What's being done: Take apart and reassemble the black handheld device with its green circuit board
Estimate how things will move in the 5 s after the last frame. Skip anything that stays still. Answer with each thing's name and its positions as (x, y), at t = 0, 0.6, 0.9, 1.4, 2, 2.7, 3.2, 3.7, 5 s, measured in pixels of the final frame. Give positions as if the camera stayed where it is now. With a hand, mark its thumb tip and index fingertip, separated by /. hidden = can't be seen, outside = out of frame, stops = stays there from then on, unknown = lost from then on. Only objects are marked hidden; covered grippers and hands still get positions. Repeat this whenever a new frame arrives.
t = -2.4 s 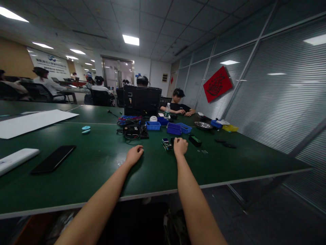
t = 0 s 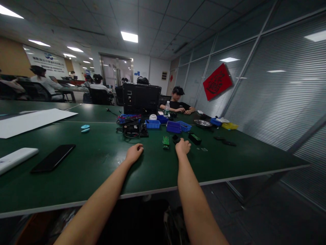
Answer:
black handheld device casing: (177, 140) (153, 144) (151, 148) (152, 149) (151, 149) (152, 149) (152, 149) (171, 142) (159, 139)
green circuit board: (166, 142) (166, 142) (166, 142) (168, 141) (158, 136) (153, 145) (153, 146) (172, 140) hidden
left hand: (142, 149)/(143, 146) (147, 152)/(144, 137) (146, 152)/(146, 140) (147, 153)/(146, 142) (147, 153)/(145, 143) stops
right hand: (180, 143)/(181, 140) (161, 143)/(159, 141) (162, 138)/(162, 140) (170, 144)/(173, 139) (161, 140)/(161, 135) (156, 148)/(155, 142) (156, 152)/(156, 145) (174, 139)/(176, 142) (155, 145)/(156, 143)

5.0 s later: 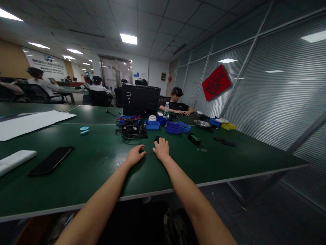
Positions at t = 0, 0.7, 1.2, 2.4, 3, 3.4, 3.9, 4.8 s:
black handheld device casing: (158, 140) (152, 145) (141, 145) (88, 143) (104, 143) (128, 144) (144, 146) (166, 141)
left hand: (145, 153)/(144, 146) (146, 151)/(144, 145) (143, 151)/(140, 140) (94, 146)/(85, 142) (107, 148)/(100, 140) (129, 150)/(125, 140) (144, 146)/(136, 138) (140, 144)/(138, 141)
right hand: (154, 146)/(155, 144) (156, 145)/(154, 141) (150, 146)/(148, 145) (153, 146)/(152, 145) (152, 147)/(151, 146) (152, 146)/(151, 146) (151, 144)/(150, 143) (164, 144)/(168, 138)

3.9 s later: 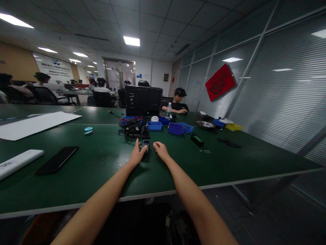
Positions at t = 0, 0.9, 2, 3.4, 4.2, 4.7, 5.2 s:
black handheld device casing: (146, 146) (168, 141) (167, 136) (158, 148) (158, 148) (153, 149) (153, 151)
left hand: (146, 147)/(138, 139) (142, 145)/(140, 141) (143, 145)/(142, 144) (144, 145)/(144, 145) (144, 146)/(144, 145) (151, 155)/(148, 144) (149, 154)/(148, 145)
right hand: (154, 145)/(152, 144) (166, 144)/(170, 138) (171, 137)/(171, 134) (170, 140)/(171, 139) (163, 140)/(165, 139) (156, 155)/(152, 145) (171, 143)/(175, 140)

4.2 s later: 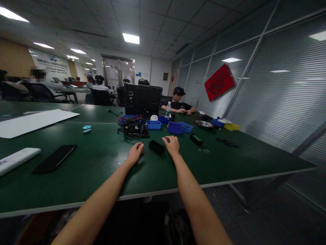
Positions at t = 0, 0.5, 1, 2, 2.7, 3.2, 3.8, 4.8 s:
green circuit board: (171, 141) (173, 142) (171, 141) (170, 141) (171, 140) (156, 144) (155, 143) (154, 147)
left hand: (143, 145)/(143, 144) (150, 154)/(148, 143) stops
right hand: (163, 140)/(164, 138) (155, 154)/(152, 144) (170, 143)/(174, 139) (171, 143)/(173, 139) (173, 142)/(175, 139) (161, 145)/(160, 140) (161, 144)/(160, 139) (158, 150)/(158, 143)

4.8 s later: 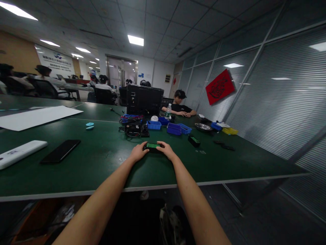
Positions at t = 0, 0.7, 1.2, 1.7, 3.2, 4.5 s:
black handheld device casing: (153, 148) (151, 151) (156, 145) (162, 143) (145, 144) (92, 140)
green circuit board: (153, 146) (151, 148) (157, 143) (161, 142) hidden hidden
left hand: (148, 150)/(147, 142) (147, 145)/(146, 147) (146, 151)/(150, 146) (147, 150)/(149, 145) (147, 149)/(146, 141) (95, 142)/(85, 139)
right hand: (157, 148)/(157, 142) (155, 146)/(154, 149) (157, 149)/(161, 144) (160, 149)/(163, 141) (155, 143)/(152, 143) (156, 145)/(155, 144)

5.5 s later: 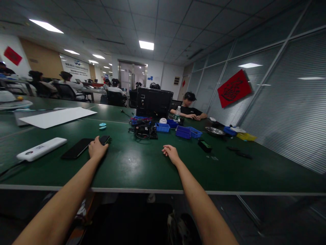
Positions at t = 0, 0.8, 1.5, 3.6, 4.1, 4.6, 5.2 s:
black handheld device casing: (104, 140) (114, 141) (104, 139) (160, 146) stops
left hand: (108, 143)/(97, 137) (115, 147)/(115, 139) (106, 143)/(97, 141) (159, 154)/(157, 154) (157, 153)/(157, 153) unknown

